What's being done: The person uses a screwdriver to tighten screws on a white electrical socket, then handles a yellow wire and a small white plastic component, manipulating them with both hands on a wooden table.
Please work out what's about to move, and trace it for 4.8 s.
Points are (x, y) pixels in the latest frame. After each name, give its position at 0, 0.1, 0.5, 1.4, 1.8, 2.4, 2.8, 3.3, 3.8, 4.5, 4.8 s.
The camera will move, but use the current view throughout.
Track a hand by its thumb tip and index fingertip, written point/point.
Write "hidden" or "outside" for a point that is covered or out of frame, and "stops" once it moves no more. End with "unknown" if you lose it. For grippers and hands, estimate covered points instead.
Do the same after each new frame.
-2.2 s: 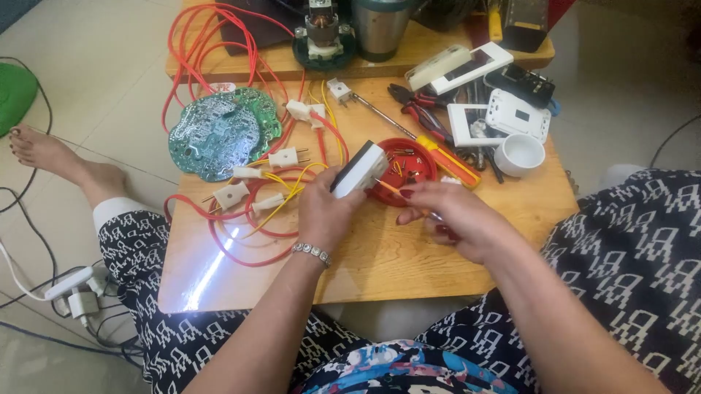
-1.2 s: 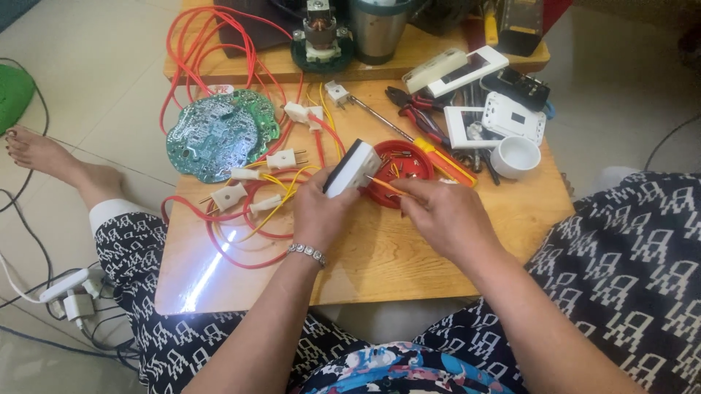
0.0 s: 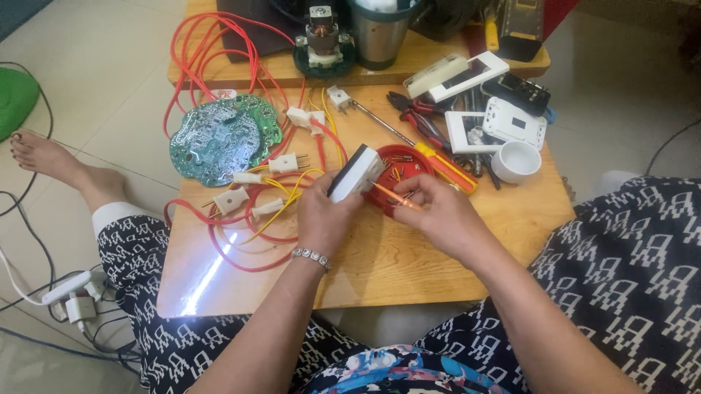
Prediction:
white socket box with black back and yellow wire: (356, 174) (356, 173) (358, 175) (359, 174) (361, 178) (359, 179) (362, 179) (360, 177) (356, 173) (380, 187) (383, 179)
small orange screwdriver: (401, 199) (402, 199) (401, 200) (403, 200) (404, 203) (402, 204) (402, 205) (401, 207) (423, 180) stops
left hand: (360, 194)/(341, 173) (361, 195)/(342, 173) (361, 198)/(344, 174) (363, 197)/(347, 174) (363, 200)/(346, 175) (363, 202)/(347, 177) (364, 203)/(346, 176) (364, 201)/(349, 174) (364, 194)/(349, 174) (372, 187)/(356, 169) (377, 200)/(351, 172)
right hand: (394, 216)/(397, 194) (402, 213)/(402, 199) (405, 200)/(398, 199) (404, 205)/(397, 197) (410, 206)/(395, 197) (407, 217)/(388, 200) (399, 206)/(387, 206) (401, 204)/(392, 204) (406, 169)/(410, 173) (402, 157)/(406, 168) (408, 148)/(411, 164)

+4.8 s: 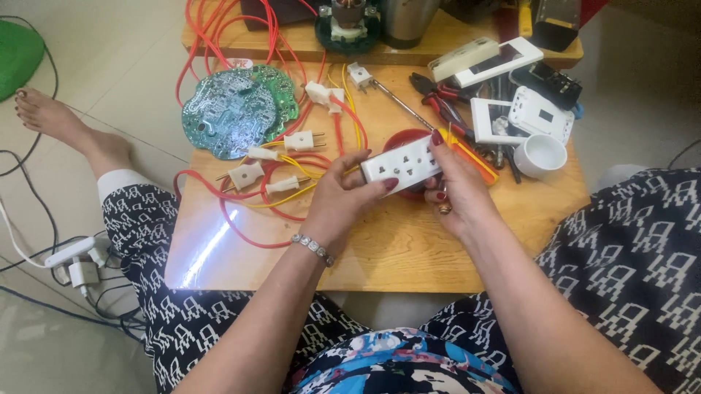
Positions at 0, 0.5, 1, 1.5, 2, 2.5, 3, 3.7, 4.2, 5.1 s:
white socket box with black back and yellow wire: (402, 164) (405, 166) (410, 165) (397, 156) (388, 154) (388, 156) (391, 156) (383, 151) (381, 149) (377, 148)
small orange screwdriver: (445, 170) (452, 156) (458, 157) (447, 168) (415, 181) (422, 185) (421, 186) (413, 192) stops
left hand: (396, 184)/(368, 155) (372, 194)/(374, 167) (379, 194)/(388, 164) (392, 180)/(379, 160) (387, 170)/(371, 163) (394, 177)/(377, 164) (394, 180)/(377, 165) (382, 181)/(367, 157) (380, 181)/(362, 157) (374, 181)/(358, 154)
right hand: (432, 133)/(431, 151) (437, 144)/(432, 127) (447, 145)/(441, 128) (442, 137)/(422, 147) (425, 193)/(414, 177) (436, 196)/(425, 182) (433, 197)/(422, 185) (414, 211)/(411, 190) (428, 195)/(414, 193) (421, 205)/(415, 195)

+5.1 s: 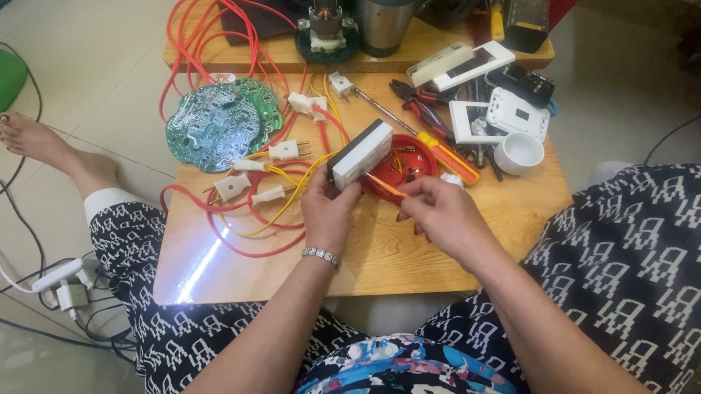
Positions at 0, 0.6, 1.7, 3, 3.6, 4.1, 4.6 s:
left hand: (359, 186)/(342, 161) (359, 188)/(343, 162) (360, 185)/(339, 165) (366, 187)/(347, 162) (364, 189)/(347, 164) (364, 187)/(343, 152) (351, 168)/(315, 151)
right hand: (405, 209)/(399, 199) (411, 204)/(400, 204) (399, 201)/(384, 185) stops

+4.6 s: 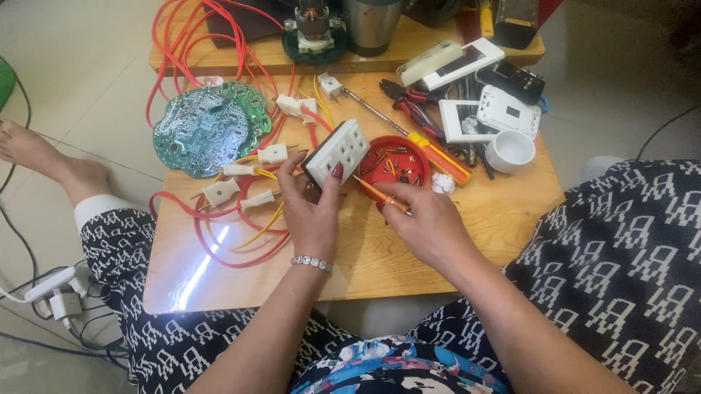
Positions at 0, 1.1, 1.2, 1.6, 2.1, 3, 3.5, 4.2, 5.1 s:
white socket box with black back and yellow wire: (336, 154) (345, 144) (348, 147) (349, 151) (352, 152) (352, 153) (352, 149) (350, 151) (351, 155)
left hand: (340, 169)/(304, 153) (346, 173)/(318, 138) (348, 177)/(318, 138) (343, 174)/(315, 140) (350, 175)/(326, 141) (343, 183)/(327, 149) (345, 182)/(330, 145) (345, 186)/(329, 150) (345, 189)/(332, 153)
right hand: (390, 211)/(377, 189) (385, 210)/(374, 186) (386, 210)/(374, 188) (388, 203)/(377, 182) (388, 202)/(376, 186) (390, 201)/(378, 186) (375, 200)/(380, 191) (379, 210)/(379, 192) (384, 212)/(376, 195)

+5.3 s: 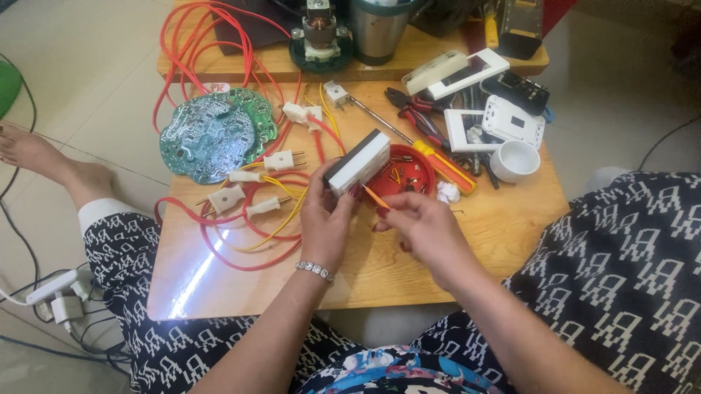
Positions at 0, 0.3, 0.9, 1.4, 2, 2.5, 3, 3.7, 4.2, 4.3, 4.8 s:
right hand: (389, 217)/(381, 204) (390, 214)/(385, 210) (383, 220)/(382, 205) (388, 206)/(379, 208) (394, 218)/(376, 196) (391, 212)/(375, 196) (387, 198)/(378, 189) (391, 204)/(382, 204) (384, 210)/(370, 204) (389, 199)/(383, 203) (392, 197)/(386, 203)

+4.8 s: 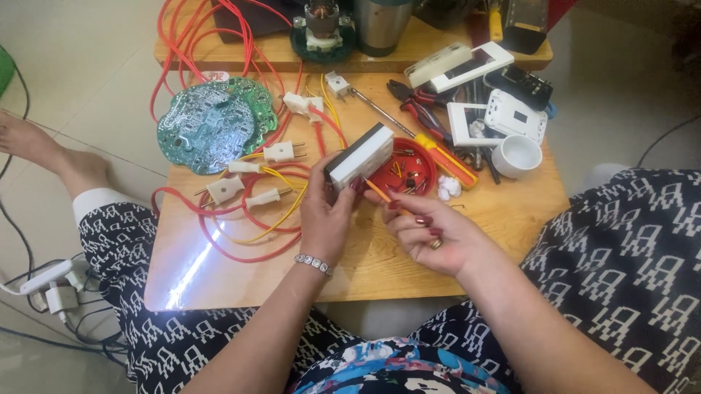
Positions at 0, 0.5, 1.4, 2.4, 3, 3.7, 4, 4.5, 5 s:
right hand: (395, 192)/(389, 198) (385, 208)/(373, 188) (380, 210)/(378, 196) (387, 214)/(372, 193) (385, 205)/(373, 194) (386, 202)/(372, 199) (387, 195)/(399, 204) (391, 190)/(408, 204) (392, 190)/(401, 201)

